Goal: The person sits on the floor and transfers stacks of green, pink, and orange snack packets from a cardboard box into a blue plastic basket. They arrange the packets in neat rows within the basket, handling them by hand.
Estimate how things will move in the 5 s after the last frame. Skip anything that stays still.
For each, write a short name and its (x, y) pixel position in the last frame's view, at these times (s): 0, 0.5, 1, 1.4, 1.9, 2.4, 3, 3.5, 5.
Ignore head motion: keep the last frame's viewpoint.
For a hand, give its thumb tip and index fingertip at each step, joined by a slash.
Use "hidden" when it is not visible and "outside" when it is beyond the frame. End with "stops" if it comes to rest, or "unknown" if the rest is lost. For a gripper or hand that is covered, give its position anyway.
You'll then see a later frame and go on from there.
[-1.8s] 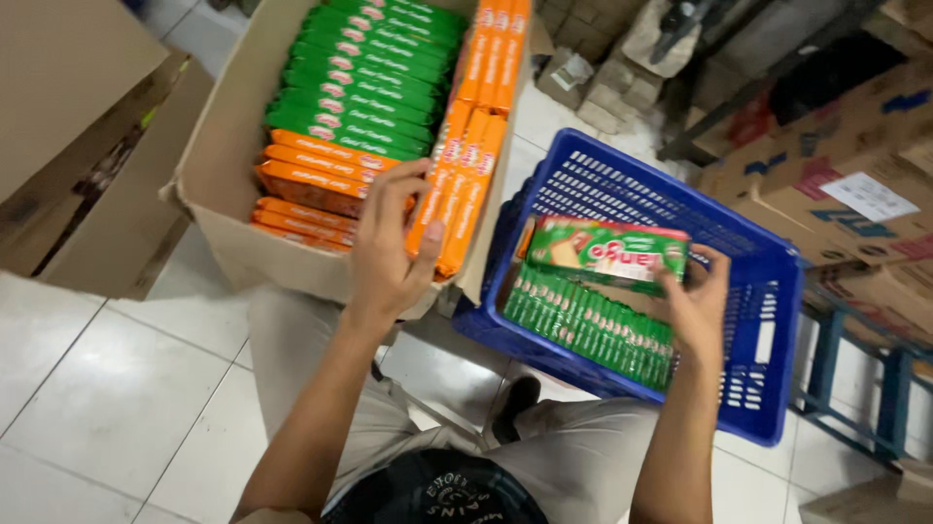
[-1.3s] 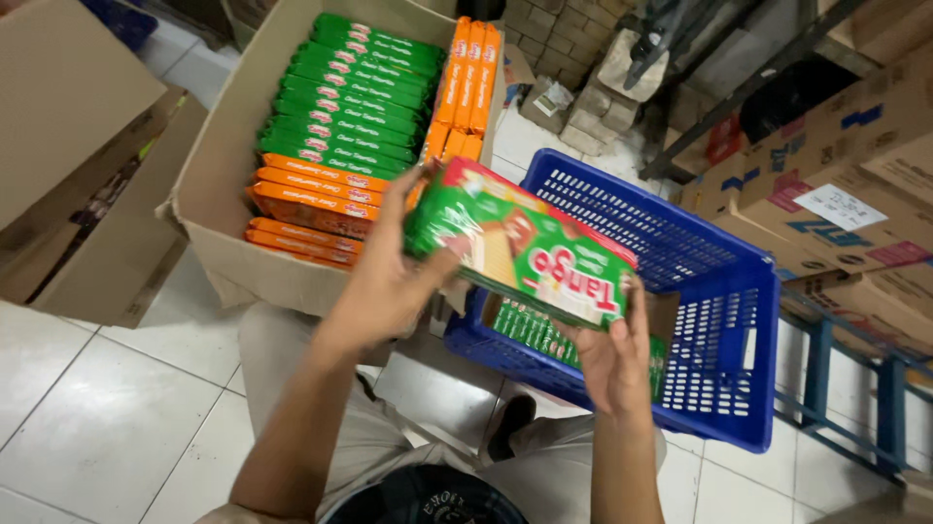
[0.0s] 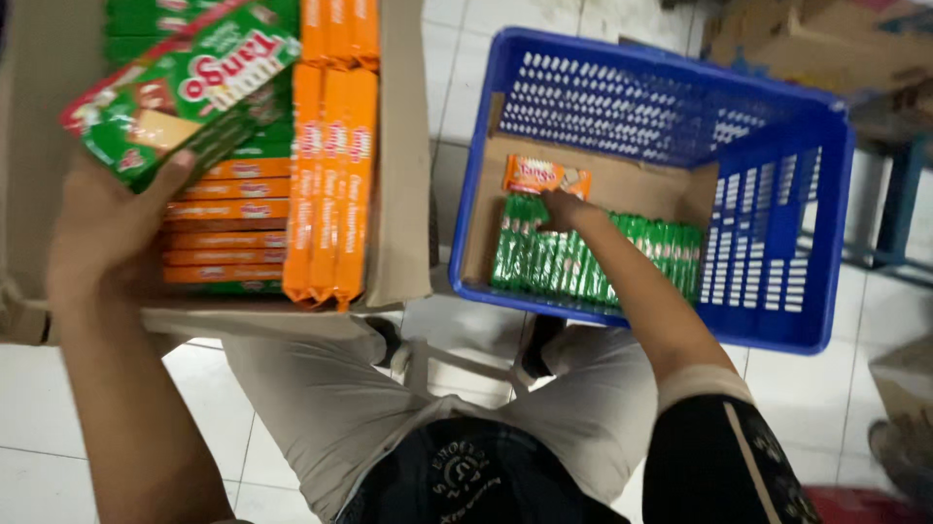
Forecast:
stack of green Tango wafer packets: (187, 95) (182, 99) (175, 34) stops
stack of green Tango wafer packets: (515, 245) (514, 243) (512, 223) (607, 142) (235, 120) outside outside outside outside
left hand: (183, 161)/(144, 125) (163, 158)/(83, 151) (134, 185)/(18, 155) (201, 232)/(132, 182) (191, 155)/(125, 101) outside outside outside (311, 300)/(258, 240)
right hand: (531, 239)/(537, 202) (489, 227)/(509, 184) (505, 213)/(516, 197) (660, 164)/(710, 130) (416, 219)/(477, 124) (540, 242)/(560, 211) (540, 267)/(552, 244) (544, 263)/(553, 244) (525, 235)/(543, 186)

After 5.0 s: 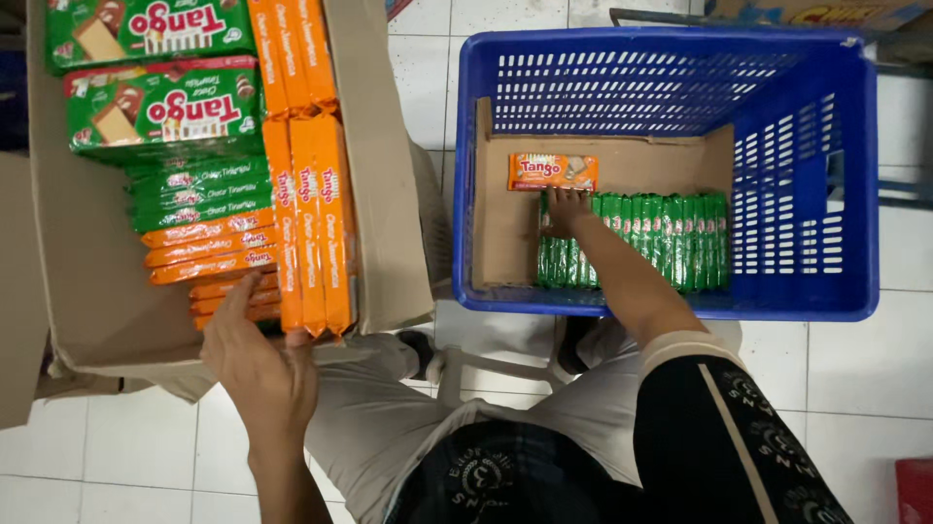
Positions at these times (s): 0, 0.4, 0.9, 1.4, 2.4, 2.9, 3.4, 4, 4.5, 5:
stack of green Tango wafer packets: (555, 245) (558, 246) (584, 184) (229, 363) (163, 191) (165, 172) stops
stack of green Tango wafer packets: (590, 255) (590, 255) (590, 255) (590, 255) (590, 255) (590, 255) (580, 243) (566, 233) (532, 173) (169, 209)
left hand: (297, 340)/(251, 289) (287, 344)/(270, 286) (257, 367)/(251, 313) (285, 373)/(189, 311) (154, 201)/(193, 244) (193, 215)/(208, 264) (224, 238)/(215, 242) (224, 232)/(221, 265) (185, 230)/(213, 243) (120, 198)/(98, 158)
right hand: (534, 240)/(547, 188) (544, 216)/(554, 187) (619, 198)/(685, 146) (423, 422)/(481, 271) (561, 279)/(579, 249) (563, 215)/(577, 191) (551, 231)/(573, 192) (556, 208)/(574, 182) (608, 194)/(639, 143) (424, 245)/(433, 159)

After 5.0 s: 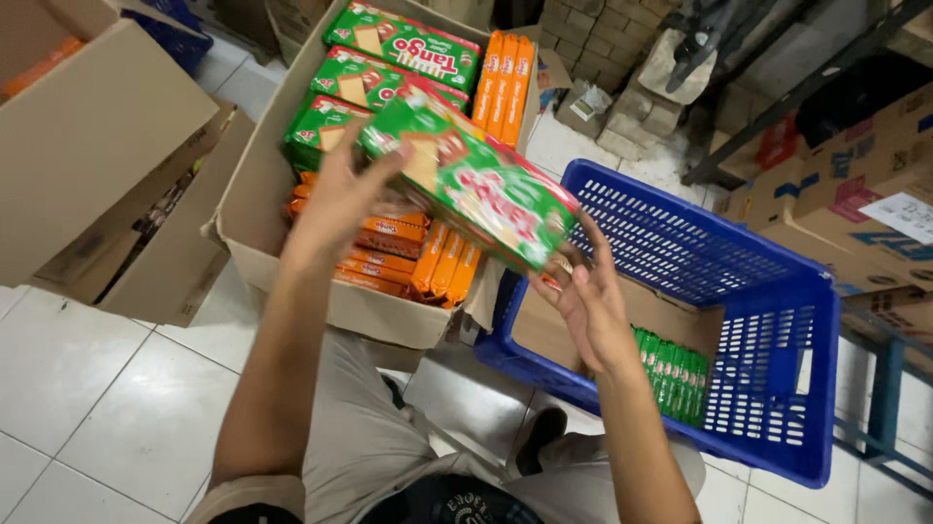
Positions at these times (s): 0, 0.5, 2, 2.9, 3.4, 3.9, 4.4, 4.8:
stack of green Tango wafer packets: (469, 178) (377, 94) (370, 109) (370, 79) stops
stack of green Tango wafer packets: (624, 365) (624, 365) (619, 358) (368, 163) (202, 147) (183, 155) (278, 189) (301, 209)
left hand: (412, 157)/(376, 128) (318, 90)/(302, 100) (277, 167)/(289, 172) (418, 234)/(386, 145) (272, 219)/(192, 176) (262, 250)/(271, 266) (264, 245)/(284, 259) (285, 259)/(284, 279)
right hand: (581, 277)/(588, 228) (629, 326)/(633, 324) (602, 337)/(625, 319) (467, 186)/(508, 62) (316, 201)/(324, 112) (318, 244)/(296, 143) (365, 265)/(334, 195) (365, 250)/(336, 215)

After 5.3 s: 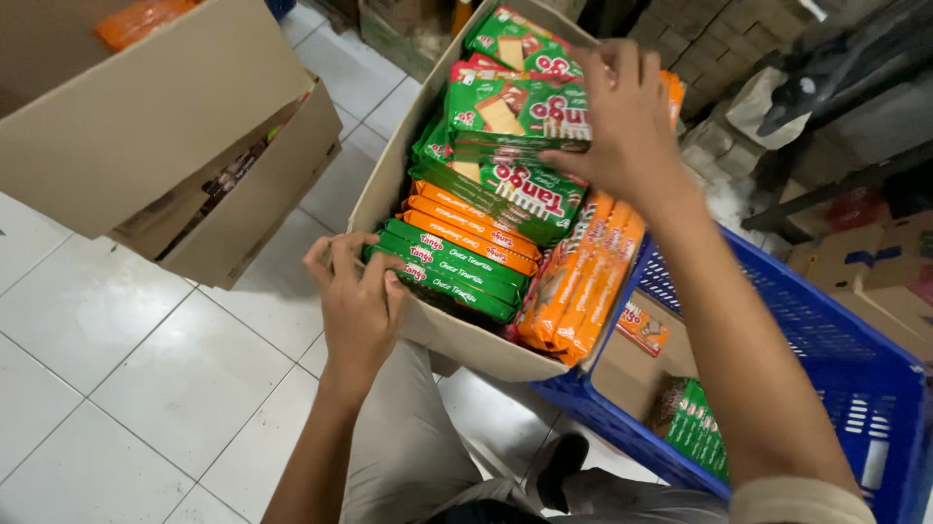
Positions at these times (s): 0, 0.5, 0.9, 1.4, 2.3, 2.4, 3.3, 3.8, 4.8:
stack of green Tango wafer packets: (503, 182) (503, 182) (503, 182) (503, 182) (503, 182) (503, 182) (503, 182) (477, 172) (455, 122)
stack of green Tango wafer packets: (528, 114) (542, 103) (505, 339) (501, 217) (418, 259) (418, 264) (460, 287) (455, 317) (455, 317)
left hand: (384, 282)/(401, 279) (394, 278)/(393, 269) (433, 358)/(433, 248) (446, 287)/(437, 250) (463, 332)/(373, 269) (464, 335)/(378, 264) (454, 350)/(458, 245) (429, 268)/(437, 206) (520, 176)/(442, 145)
right hand: (536, 174)/(560, 74) (548, 172)/(584, 60) (573, 307)/(535, 240) (541, 275)/(561, 185) (461, 306)/(440, 235) (462, 315)/(441, 241) (522, 253)/(551, 182) (504, 250)/(540, 173) (509, 235)/(546, 116)

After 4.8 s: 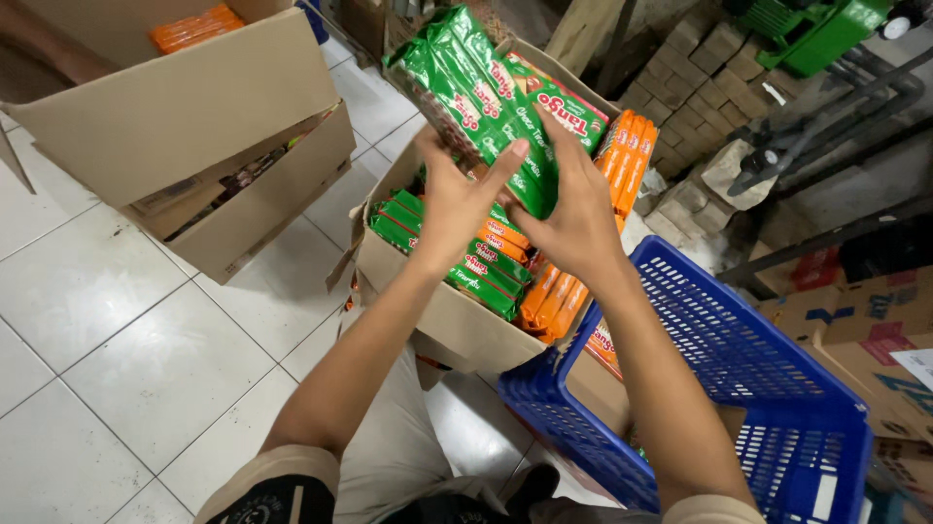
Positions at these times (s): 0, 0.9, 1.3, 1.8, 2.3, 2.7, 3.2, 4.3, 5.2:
stack of green Tango wafer packets: (527, 140) (527, 140) (527, 140) (510, 137) (559, 152) (620, 163) (510, 111) (516, 167) (516, 167)
stack of green Tango wafer packets: (558, 105) (558, 105) (558, 105) (558, 105) (558, 105) (558, 105) hidden (531, 96) (583, 128)
stack of green Tango wafer packets: (478, 109) (474, 203) (491, 209) stops
left hand: (524, 154)/(463, 133) (469, 196)/(458, 170) (499, 228)/(487, 204) (495, 225)/(486, 201) (496, 230)/(483, 175) (593, 235)/(593, 110) (535, 136)/(494, 141) (496, 217)/(479, 183) (512, 219)/(498, 138)
right hand: (510, 209)/(547, 113) (503, 256)/(494, 201) (542, 199)/(551, 162) (528, 206)/(563, 141) (568, 202)/(575, 127) (607, 219)/(675, 95) (540, 210)/(563, 105) (538, 164)/(566, 112) (618, 168)/(655, 98)

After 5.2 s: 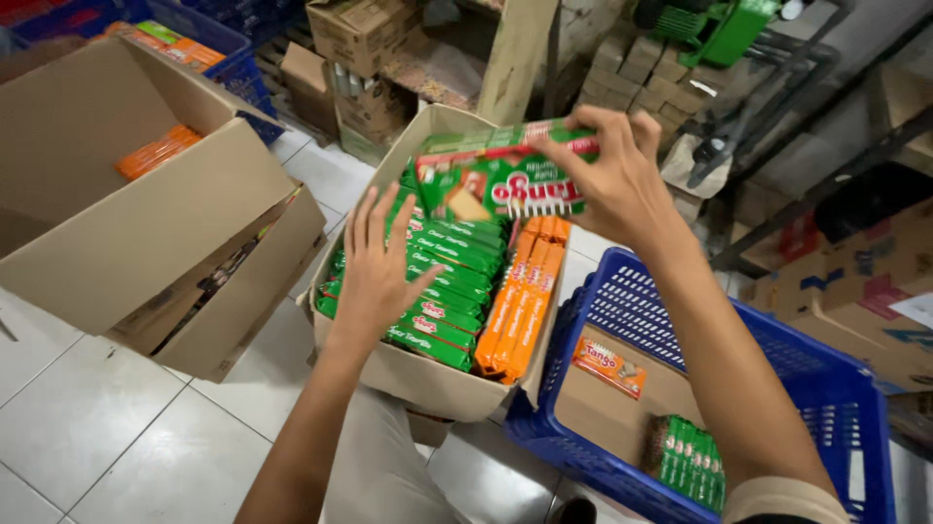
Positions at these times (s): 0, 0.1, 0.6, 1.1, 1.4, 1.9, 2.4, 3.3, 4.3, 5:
stack of green Tango wafer packets: (503, 175) (524, 200) (559, 173) (501, 147) (453, 163) (476, 166) stops
stack of green Tango wafer packets: (676, 453) (676, 453) (676, 453) (676, 453) (676, 453) (676, 453) (676, 453) (676, 453) (706, 369) (478, 287)
left hand: (449, 275)/(414, 207) (503, 285)/(449, 195) (555, 266)/(488, 194) (479, 287)/(436, 238) (452, 291)/(426, 258) (449, 286)/(426, 255) (460, 291)/(435, 251) (628, 443)/(609, 419) (654, 439)/(636, 401) (468, 333)/(426, 268)
right hand: (531, 210)/(540, 146) (549, 231)/(550, 178) (576, 260)/(649, 181) (510, 195)/(549, 116) (442, 202)/(437, 147) (430, 219)/(424, 193) (689, 274)/(670, 237) (694, 423)/(718, 414) (725, 392)/(752, 356) (537, 325)/(547, 272)

